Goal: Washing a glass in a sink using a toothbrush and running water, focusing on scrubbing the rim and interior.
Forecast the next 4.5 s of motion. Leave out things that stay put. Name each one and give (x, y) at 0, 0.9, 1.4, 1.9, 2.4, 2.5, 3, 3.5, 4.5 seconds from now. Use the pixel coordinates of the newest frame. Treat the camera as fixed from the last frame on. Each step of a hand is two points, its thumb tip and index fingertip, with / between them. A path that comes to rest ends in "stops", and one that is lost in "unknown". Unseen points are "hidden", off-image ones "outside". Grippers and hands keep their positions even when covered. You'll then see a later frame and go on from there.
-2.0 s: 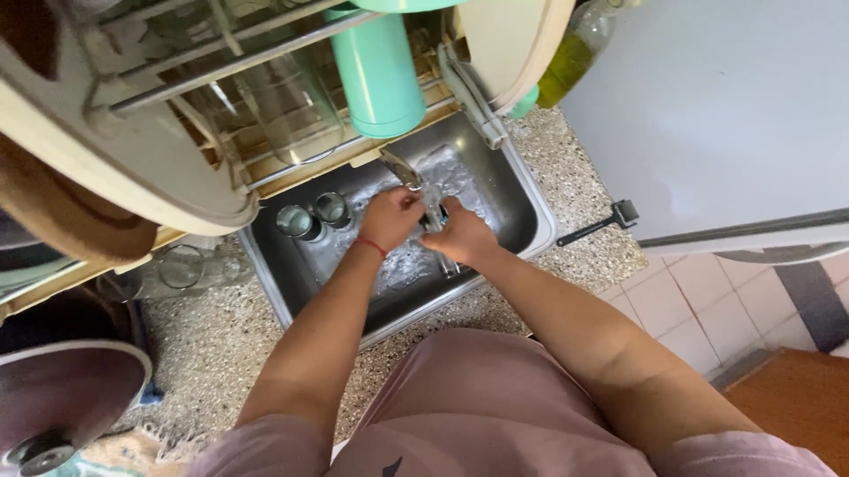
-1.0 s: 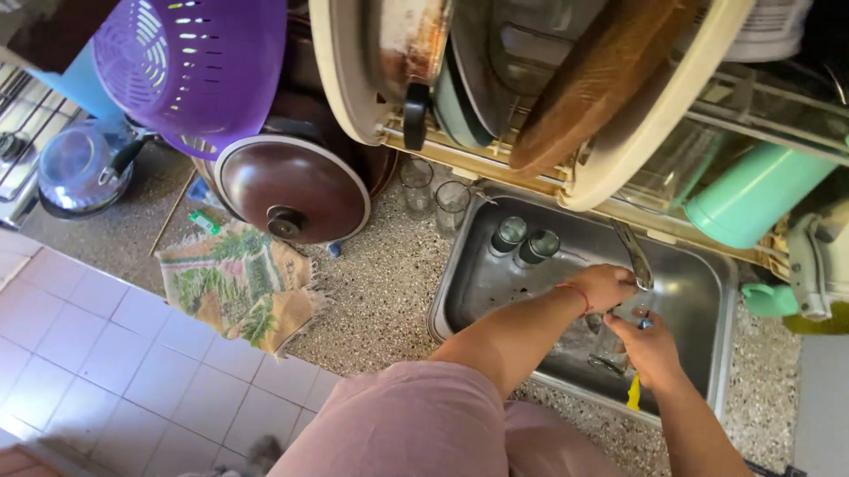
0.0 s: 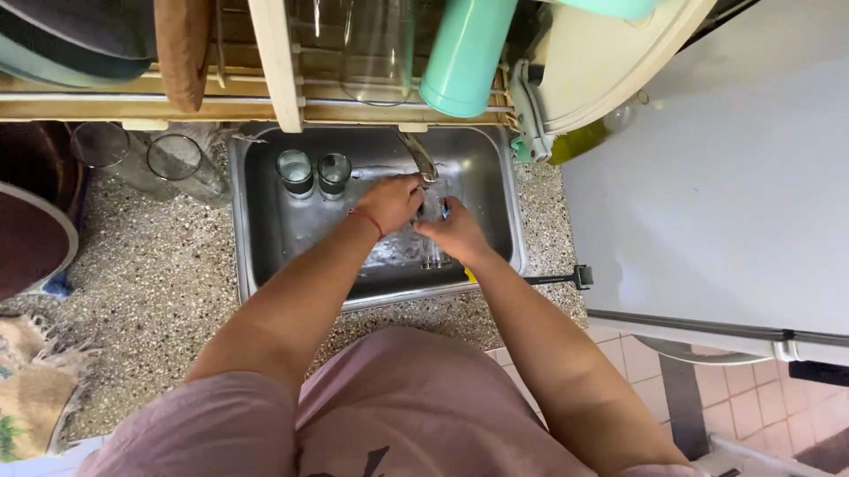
clear drinking glass with black marking: (431, 227) (431, 231) (433, 223) (416, 237) (415, 233) (413, 233) (415, 236) (418, 208) (418, 212)
blue and yellow toothbrush: (468, 272) (484, 262) (493, 256) (450, 258) (456, 245) (452, 242) (458, 237) (456, 232) (455, 228)
left hand: (421, 193)/(424, 185) (414, 193)/(414, 197) (428, 202)/(417, 200) (412, 202)/(422, 210) (418, 205)/(431, 216) (416, 207)/(430, 216) (429, 217)/(424, 219) (430, 187)/(410, 201) (432, 204)/(426, 185)
right hand: (413, 227)/(440, 209) (410, 234)/(443, 203) (417, 232)/(448, 198) (411, 215)/(426, 204) (410, 191)/(420, 171) (421, 184)/(426, 174) (440, 186)/(440, 194) (443, 180)/(435, 195) (449, 170)/(442, 188)

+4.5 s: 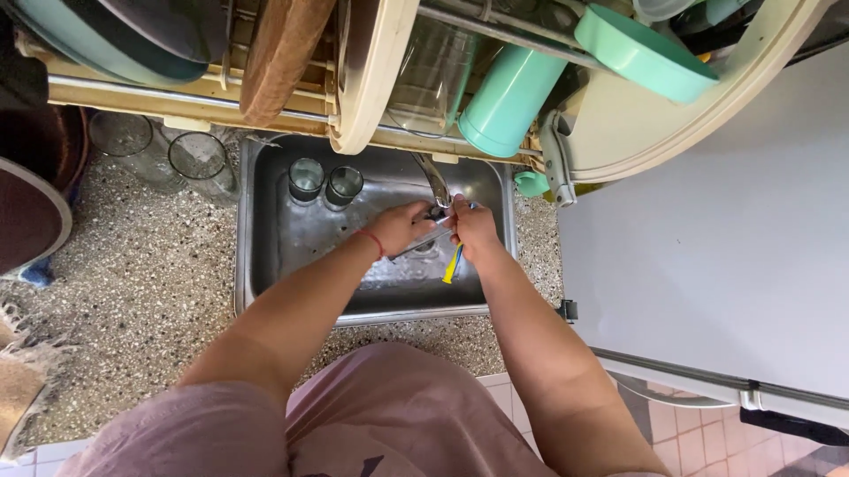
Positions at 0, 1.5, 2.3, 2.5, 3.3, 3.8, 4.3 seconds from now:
left hand: (439, 226)/(434, 206) (442, 213)/(441, 208) (437, 220)/(438, 212) (434, 225)/(437, 214) (435, 226)/(439, 214) (439, 223)/(439, 208) (414, 238)/(429, 210)

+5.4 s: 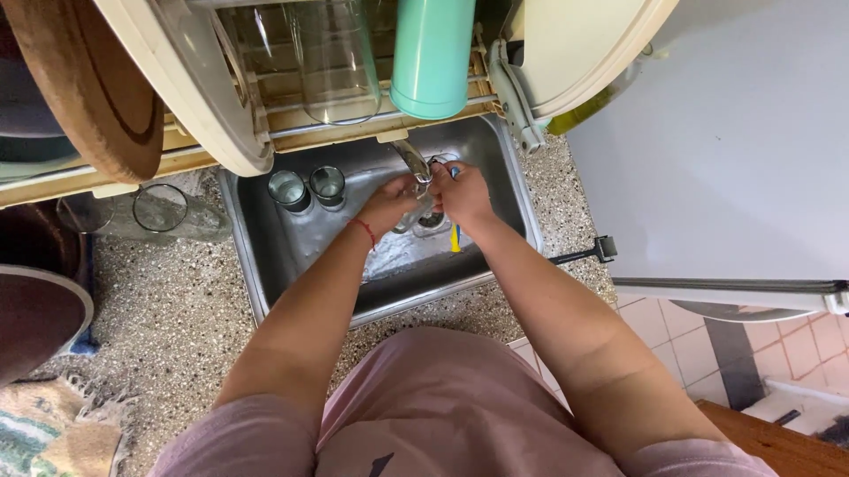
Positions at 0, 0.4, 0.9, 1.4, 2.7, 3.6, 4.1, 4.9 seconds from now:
clear drinking glass with black marking: (414, 209) (415, 208) (419, 215) (411, 217) (441, 227) (433, 237) (450, 240) (429, 224)
blue and yellow toothbrush: (455, 227) (456, 226) (453, 227) (433, 251) (462, 276) (458, 283) (508, 286) (454, 275)
left hand: (422, 203)/(423, 177) (428, 204)/(427, 174) (426, 206)/(419, 191) (400, 210)/(399, 199) (427, 191)/(415, 176) (418, 184)/(418, 177) (381, 146)/(384, 152) (430, 193)/(409, 162)
right hand: (435, 166)/(428, 181) (438, 167)/(431, 180) (438, 172)/(434, 177) (409, 174)/(413, 200) (456, 210)/(434, 213) (424, 233)/(427, 211) (442, 251)/(458, 224) (412, 228)/(426, 207)

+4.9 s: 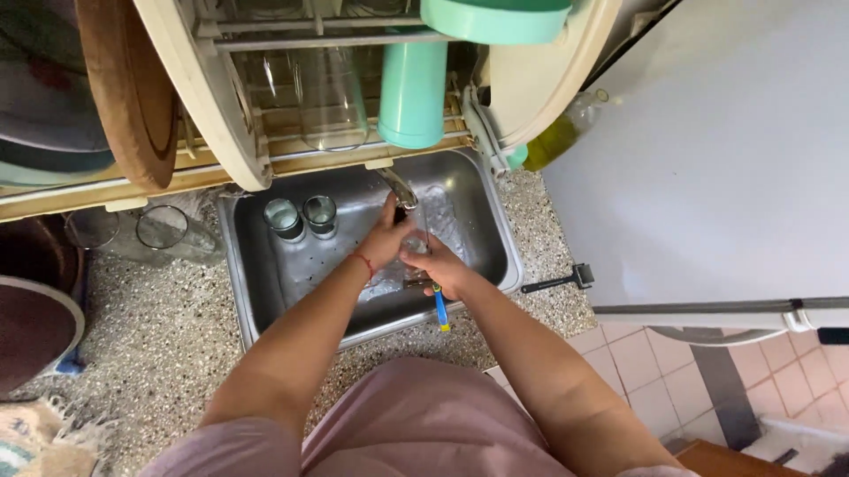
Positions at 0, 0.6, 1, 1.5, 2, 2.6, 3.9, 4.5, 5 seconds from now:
blue and yellow toothbrush: (439, 298) (448, 307) (450, 310) (432, 318) (436, 310) (441, 312) (458, 309) stops
left hand: (416, 219)/(398, 192) (416, 211)/(410, 213) (404, 228)/(403, 208) (422, 226)/(415, 209) (415, 227)/(412, 208) (418, 217)/(414, 213) (405, 224)/(398, 221) stops
right hand: (399, 252)/(413, 234) (402, 270)/(428, 237) (416, 264)/(421, 241) (403, 265)/(415, 245) (404, 261)/(419, 239) (406, 267)/(423, 245) (410, 274)/(432, 237) stops

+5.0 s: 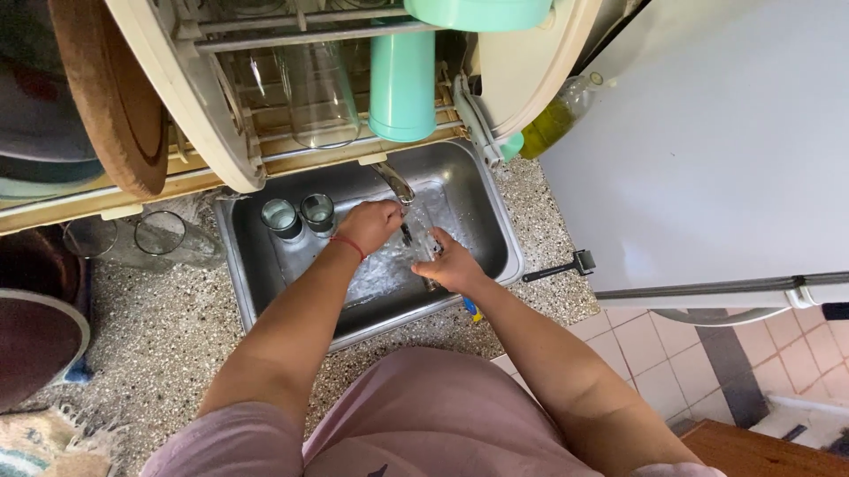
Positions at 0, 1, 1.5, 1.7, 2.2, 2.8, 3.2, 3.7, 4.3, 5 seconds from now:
clear drinking glass with black marking: (422, 245) (408, 237) (378, 194) (388, 210) (398, 243) (413, 234) (392, 254) (392, 238) (382, 244) (387, 244)
blue and yellow toothbrush: (467, 302) (430, 286) (407, 250) (420, 268) (437, 255) (438, 244) (424, 225) (441, 261) stops
left hand: (400, 215)/(396, 220) (411, 215)/(401, 190) (397, 202)/(364, 181) (395, 220)/(376, 199) (386, 228)/(406, 235) (417, 229)/(409, 210) (385, 222)/(394, 248) (384, 251)/(369, 230) (378, 259)/(360, 245) (386, 256)/(366, 245)
right hand: (413, 269)/(436, 231) (409, 216)/(412, 226) (377, 180)/(389, 201) (390, 209)/(396, 221) (407, 208)/(415, 197) (440, 190)/(434, 194) (400, 235)/(406, 225) (423, 212)/(424, 223) (402, 236)/(400, 236) (422, 211)/(418, 212)

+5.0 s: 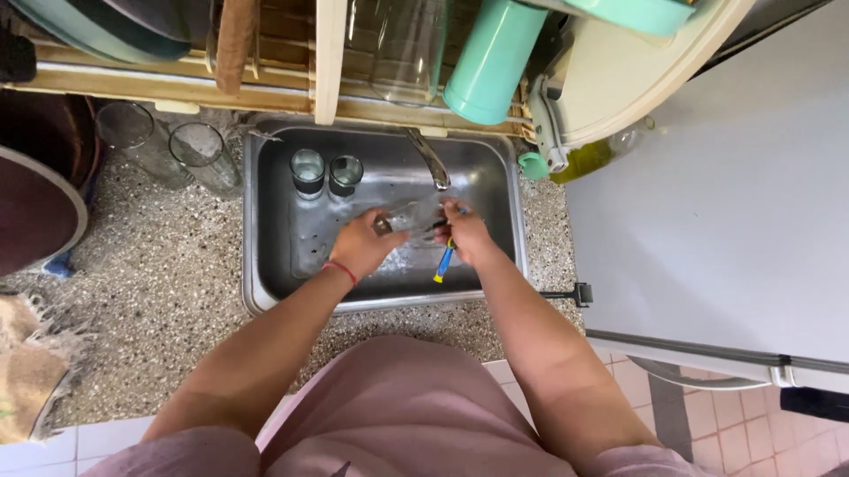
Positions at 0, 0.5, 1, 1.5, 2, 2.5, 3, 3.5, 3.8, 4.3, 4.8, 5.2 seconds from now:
clear drinking glass with black marking: (409, 224) (416, 229) (424, 232) (420, 219) (424, 232) (425, 235) (427, 234) (432, 228) stops
blue and yellow toothbrush: (447, 253) (454, 266) (458, 253) (428, 273) (439, 287) (440, 296) (450, 313) (475, 299) (490, 291) stops
left hand: (412, 233)/(391, 218) (391, 210)/(394, 244) (422, 250)/(410, 256) (421, 224)/(413, 226) (434, 207)/(418, 177) (447, 198)/(424, 186) (454, 194)/(427, 207) (421, 199)/(419, 205) (431, 199)/(418, 204) (422, 204)/(415, 209) (425, 202)/(424, 204) (432, 196)/(420, 208)
right hand: (448, 203)/(442, 203) (459, 217)/(456, 222) (453, 202)/(450, 197) (428, 201)/(426, 211) (416, 235)/(428, 216) (416, 247)/(444, 222) (420, 254)/(453, 224) (433, 259)/(463, 214) (439, 257)/(465, 213) (439, 260)/(463, 212) stops

